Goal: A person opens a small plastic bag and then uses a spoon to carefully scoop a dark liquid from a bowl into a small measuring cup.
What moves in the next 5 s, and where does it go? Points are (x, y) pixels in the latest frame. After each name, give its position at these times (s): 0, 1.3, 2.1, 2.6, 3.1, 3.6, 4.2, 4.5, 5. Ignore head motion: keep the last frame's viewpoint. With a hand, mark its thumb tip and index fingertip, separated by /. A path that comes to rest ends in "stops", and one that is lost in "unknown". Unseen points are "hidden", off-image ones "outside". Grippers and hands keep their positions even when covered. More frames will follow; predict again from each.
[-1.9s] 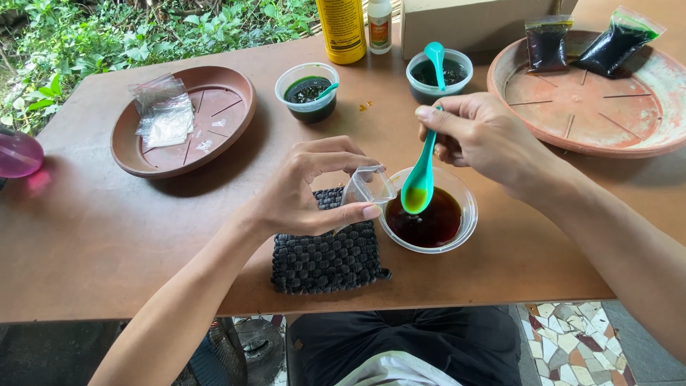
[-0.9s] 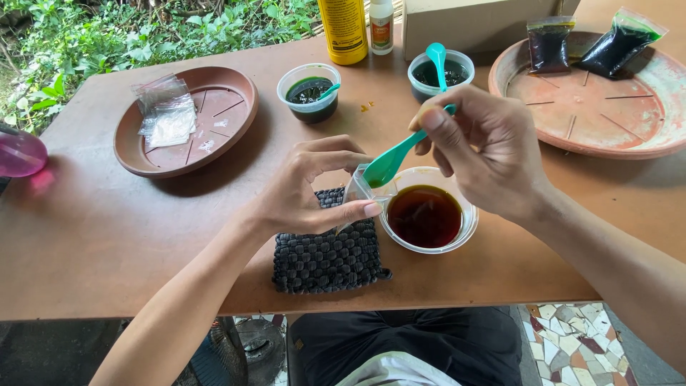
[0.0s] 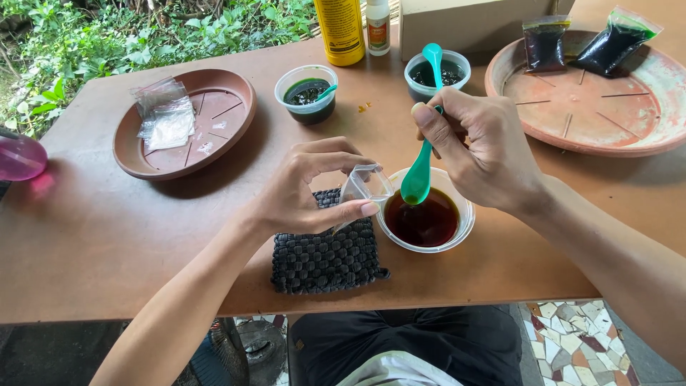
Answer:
teal plastic soup spoon: (422, 163) (416, 178) (431, 142) (393, 152) (440, 137) (414, 173) (430, 151) (421, 134) (415, 135)
right hand: (419, 111)/(429, 139) (402, 127)/(416, 159) (444, 78)/(444, 113) (409, 137)/(403, 140) (469, 73)/(463, 113) (405, 120)/(426, 153) (434, 87)/(437, 125) (448, 70)/(441, 110) (455, 89)/(440, 109)

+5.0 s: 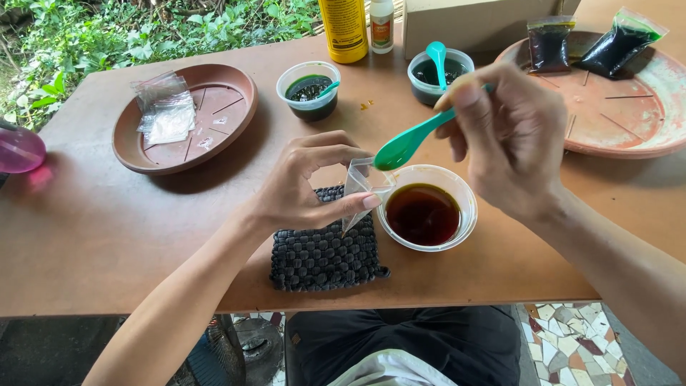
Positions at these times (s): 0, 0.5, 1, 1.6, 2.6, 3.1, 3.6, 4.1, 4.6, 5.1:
teal plastic soup spoon: (419, 132) (430, 152) (419, 169) (430, 157) (431, 124) (433, 143) (418, 168) (416, 177) (434, 145) (403, 143)
right hand: (461, 85)/(445, 106) (432, 88)/(438, 127) (412, 114)/(430, 147) (431, 93)/(435, 130) (479, 71)/(459, 98) (446, 75)/(451, 119) (413, 111)/(424, 144) (404, 119)/(419, 156) (444, 82)/(435, 109) (427, 91)/(421, 119)

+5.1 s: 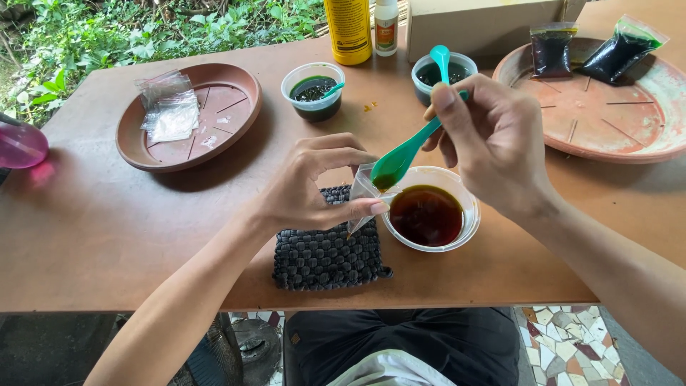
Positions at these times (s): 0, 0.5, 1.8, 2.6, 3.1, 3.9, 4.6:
teal plastic soup spoon: (412, 145) (434, 136) (475, 203) (467, 204) (469, 208) (458, 222) (482, 214)
left hand: (385, 207)/(386, 169) (385, 205)/(386, 166) (380, 215)/(383, 173) (377, 220)/(384, 170) (378, 220)/(383, 171) (374, 221)/(380, 173) (378, 226)/(383, 175)
right hand: (436, 93)/(429, 121) (477, 96)/(462, 112) (527, 188)/(513, 192) (498, 218)/(502, 211) (500, 215)/(506, 211) (481, 221)/(492, 220) (529, 218)/(526, 219)

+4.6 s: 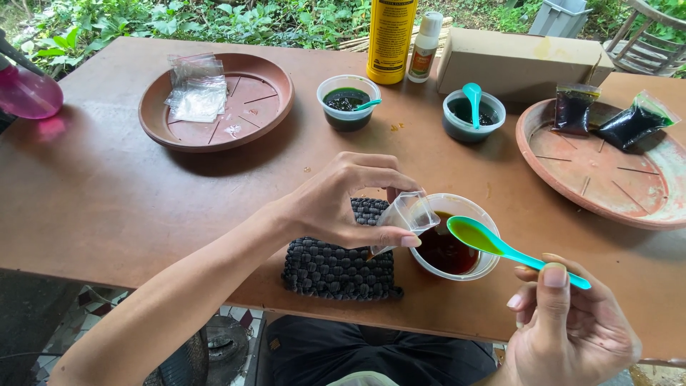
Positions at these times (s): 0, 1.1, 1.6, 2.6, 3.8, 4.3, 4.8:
teal plastic soup spoon: (506, 250) (462, 228) (492, 248) (481, 250) (480, 230) (451, 224) (495, 246)
right hand: (555, 262)/(549, 262) (490, 244)/(501, 236) (533, 253)/(533, 254) (513, 247)/(515, 250) (529, 232)/(519, 238) (465, 241)/(484, 235) (538, 252)/(538, 251)

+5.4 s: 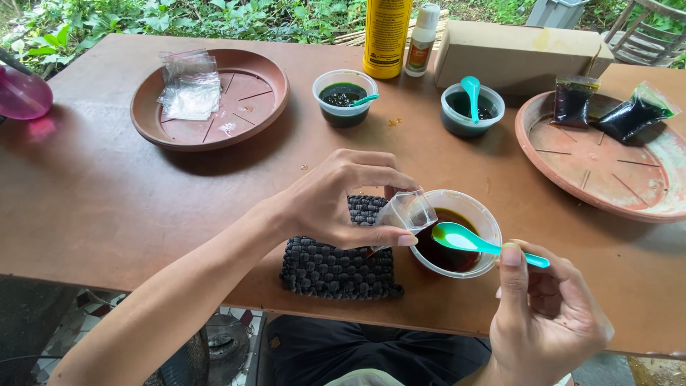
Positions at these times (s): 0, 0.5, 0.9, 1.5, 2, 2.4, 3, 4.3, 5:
teal plastic soup spoon: (483, 246) (490, 246) (501, 247) (485, 221) (467, 223) (509, 238) (500, 247) (493, 250) (483, 252)
left hand: (408, 242)/(422, 194) (410, 242)/(420, 196) (410, 241)/(420, 195) (407, 241)/(419, 193) (407, 242)/(417, 195) (407, 241)/(419, 196) (406, 220)/(407, 207) (407, 243)/(417, 197) (408, 247)/(424, 199)
right hand: (513, 244)/(519, 246) (527, 243)/(524, 250) (549, 251)/(541, 258) (532, 220)/(525, 225) (499, 239)/(510, 233) (554, 251)/(553, 250) (547, 260)/(544, 259) (538, 249)/(531, 260) (518, 246)/(519, 252)

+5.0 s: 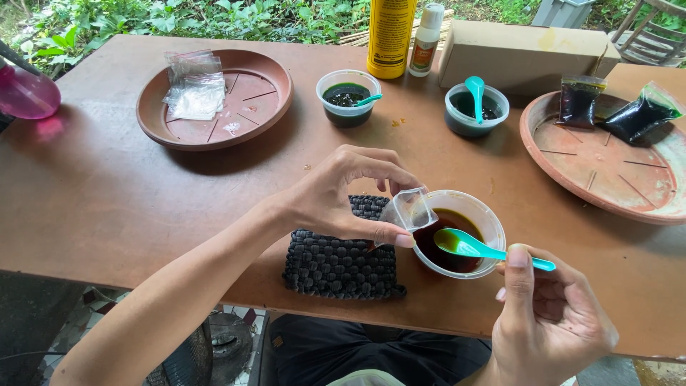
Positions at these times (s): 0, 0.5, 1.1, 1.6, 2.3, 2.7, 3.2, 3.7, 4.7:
teal plastic soup spoon: (487, 251) (502, 249) (495, 227) (447, 220) (514, 239) (506, 249) (491, 250) (487, 252) (509, 247)
small clear plastic zip bag: (404, 214) (405, 215) (402, 216) (399, 217) (399, 213) (405, 218) (409, 220) (410, 221) (411, 226)
left hand: (410, 245)/(427, 197) (410, 245)/(425, 192) (406, 248)/(420, 197) (398, 251)/(421, 196) (406, 231)/(416, 196) (411, 238)/(421, 200) (415, 240)/(425, 201) (413, 249)/(427, 198) (415, 251)/(429, 204)
right hand: (522, 245)/(523, 251) (552, 251)/(542, 261) (547, 228)/(533, 240) (458, 226)/(471, 221) (568, 252)/(557, 253) (548, 257)/(546, 260) (525, 247)/(525, 252) (522, 247)/(522, 252) (568, 256)/(552, 259)

